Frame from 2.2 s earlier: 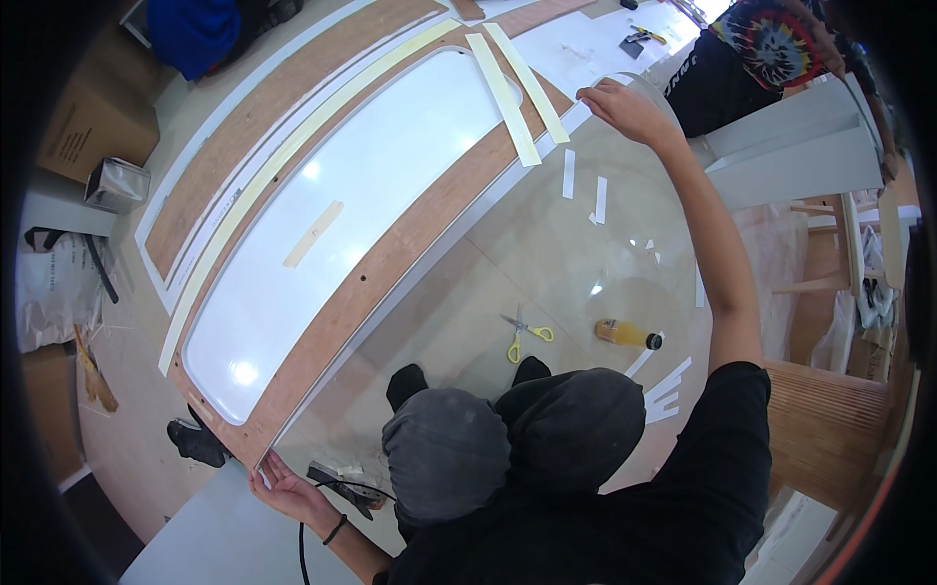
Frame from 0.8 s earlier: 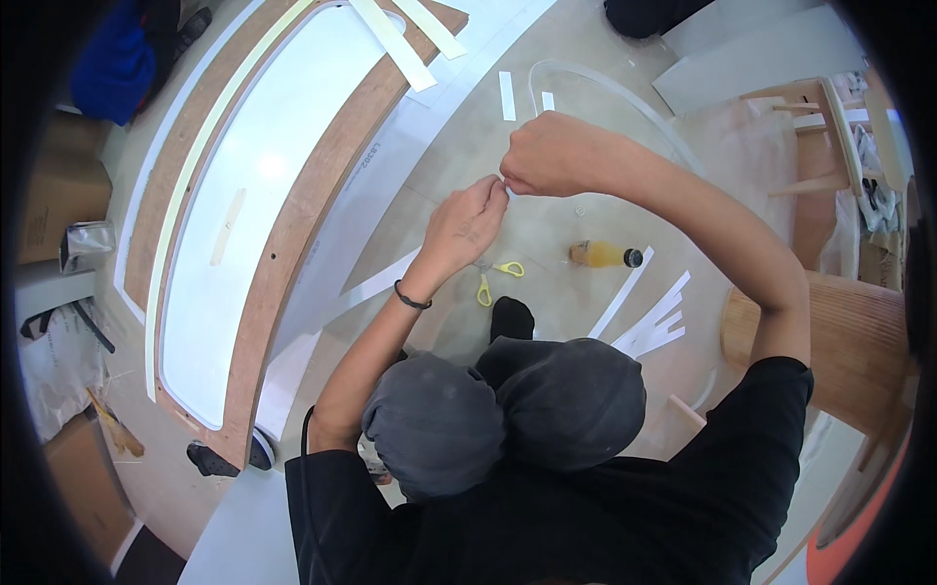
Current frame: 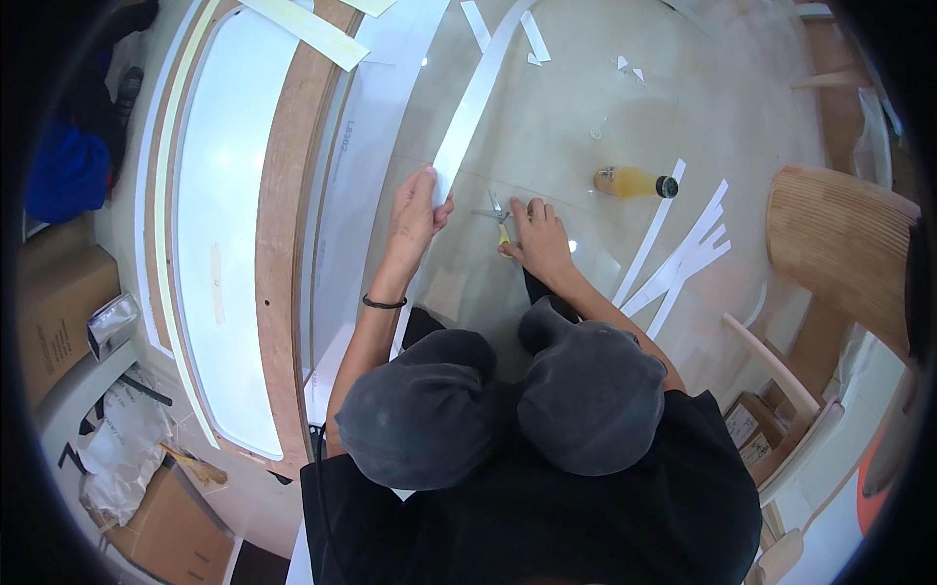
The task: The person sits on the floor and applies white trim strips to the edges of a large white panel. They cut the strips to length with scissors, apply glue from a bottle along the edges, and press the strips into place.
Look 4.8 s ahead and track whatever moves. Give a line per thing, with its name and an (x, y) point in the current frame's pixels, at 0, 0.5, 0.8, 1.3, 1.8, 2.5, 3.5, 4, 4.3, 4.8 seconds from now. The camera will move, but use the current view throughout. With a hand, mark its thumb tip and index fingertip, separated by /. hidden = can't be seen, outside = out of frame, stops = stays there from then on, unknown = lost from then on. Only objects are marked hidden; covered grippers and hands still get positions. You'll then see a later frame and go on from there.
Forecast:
yellow-handled scissors: (502, 222) (496, 234) (520, 251) (493, 241) (490, 241) (491, 241) (505, 253) (514, 253) (514, 251) (530, 208)
shorter white trim strip: (404, 319) (403, 320) (424, 226) (438, 238) (416, 328) (414, 339) (454, 265) (427, 342) (474, 261) (409, 323)
long white trim strip: (514, 18) (516, 9) (507, 19) (517, 24) (517, 31) (516, 32) (519, 24) (509, 72) (515, 60) (511, 10)
left hand: (432, 166)/(448, 192) (420, 183)/(439, 210) (415, 195)/(433, 220) (430, 211)/(449, 234) (433, 219)/(459, 255) (440, 219)/(461, 254) (445, 237)/(465, 269) (464, 238)/(480, 271) (473, 237)/(486, 271) (441, 199)/(453, 243)
right hand: (508, 246)/(516, 206) (515, 242)/(504, 225) (516, 279)/(515, 246) (483, 272)/(486, 251) (484, 272)/(488, 254) (488, 275)/(496, 256) (500, 282)/(526, 260) (509, 283)/(540, 257) (507, 281)/(533, 259) (524, 225)/(543, 195)

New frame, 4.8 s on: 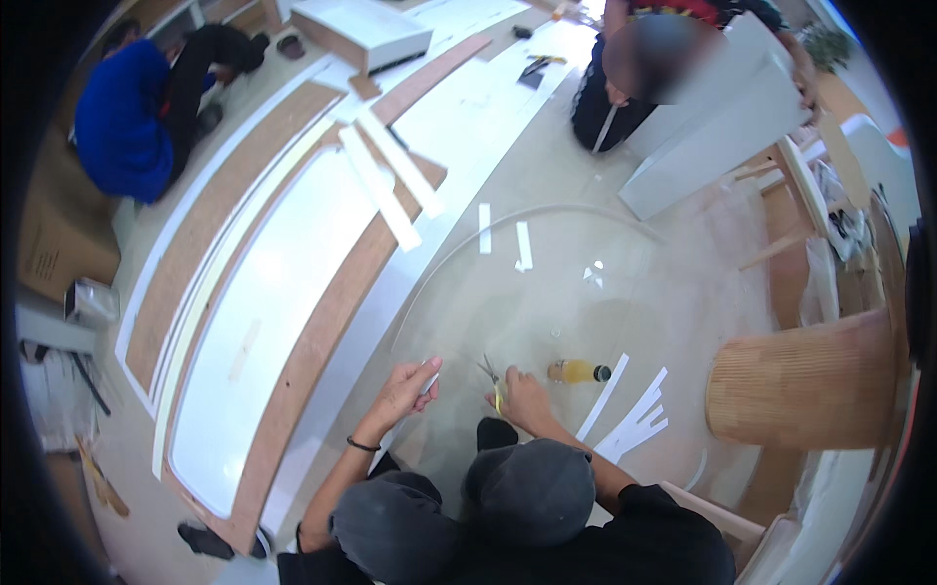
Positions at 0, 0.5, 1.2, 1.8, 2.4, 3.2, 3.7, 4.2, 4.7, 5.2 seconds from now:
shorter white trim strip: (384, 446) (402, 403) (434, 431) (438, 354) (280, 379) (308, 412) (300, 395) (288, 388) stops
left hand: (434, 359)/(433, 395) (448, 325)/(452, 343) (490, 336)/(483, 343) (350, 500)/(325, 482) (223, 546)/(209, 524) (209, 547)/(188, 515) (184, 524)/(141, 497) (109, 504)/(74, 457) outside (263, 527)/(223, 511)
right hand: (487, 399)/(507, 376) (488, 405)/(496, 384) (464, 408)/(458, 395) (462, 281)/(455, 273) (358, 341)/(352, 341) (347, 319)/(339, 317) (390, 349)/(399, 363) (415, 383)/(408, 352) (403, 342)/(401, 320) (389, 284)/(385, 281)

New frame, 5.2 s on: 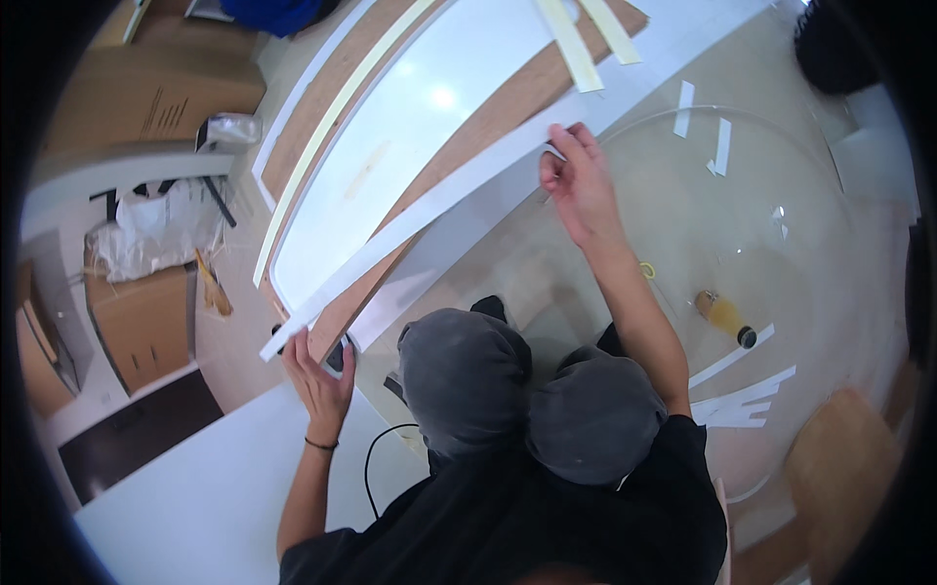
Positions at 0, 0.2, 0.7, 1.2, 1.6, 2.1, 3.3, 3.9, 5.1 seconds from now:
shorter white trim strip: (413, 218) (433, 246) (431, 236) (433, 237) (432, 235) (411, 217) (440, 233) stops
long white trim strip: (703, 108) (703, 108) (703, 108) (703, 108) (703, 108) (703, 108) (699, 167) (636, 220) (511, 186)
left hand: (340, 350)/(302, 330) (333, 335)/(310, 312) (316, 333)/(310, 325) (331, 331)/(322, 321) (363, 320)/(346, 313) (352, 302)/(335, 278) (505, 236)/(509, 233) (397, 295)/(399, 295) (286, 381)/(294, 374)
right hand: (553, 130)/(550, 125) (590, 145)/(577, 134) (568, 141)/(580, 121) (576, 129)/(577, 129) (556, 146)/(566, 138) (529, 123)/(544, 127) (647, 240)/(645, 233) (747, 177)/(736, 172) (684, 55)/(678, 60)

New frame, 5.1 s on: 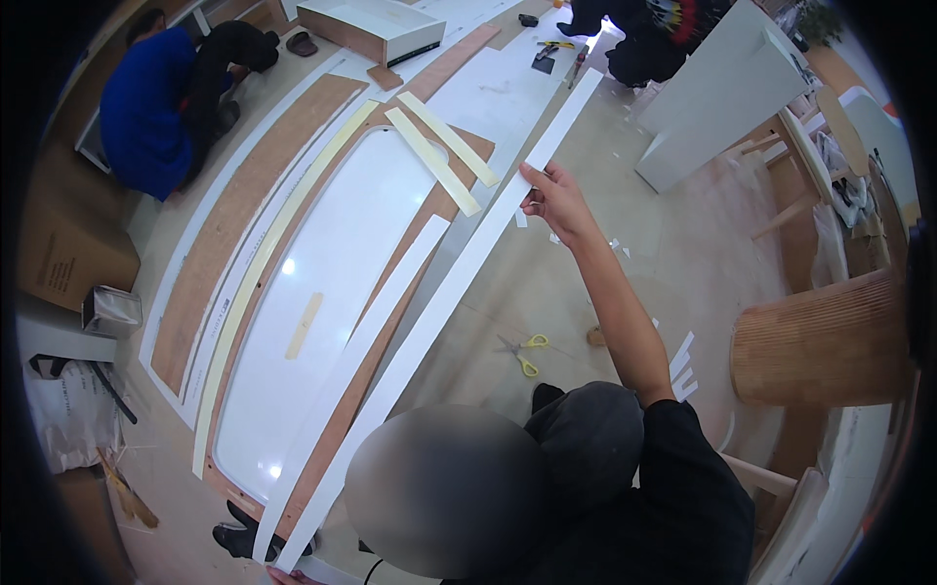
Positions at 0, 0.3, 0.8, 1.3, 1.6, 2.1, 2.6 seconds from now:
long white trim strip: (447, 298) (431, 315) (386, 389) (353, 408) (361, 380) (371, 346) (367, 366)
right hand: (523, 164)/(517, 169) (522, 169)/(515, 171) (541, 147)/(540, 144) (509, 151)/(505, 149) (501, 172)/(500, 163) (464, 195)/(482, 197) (472, 201)/(488, 201)

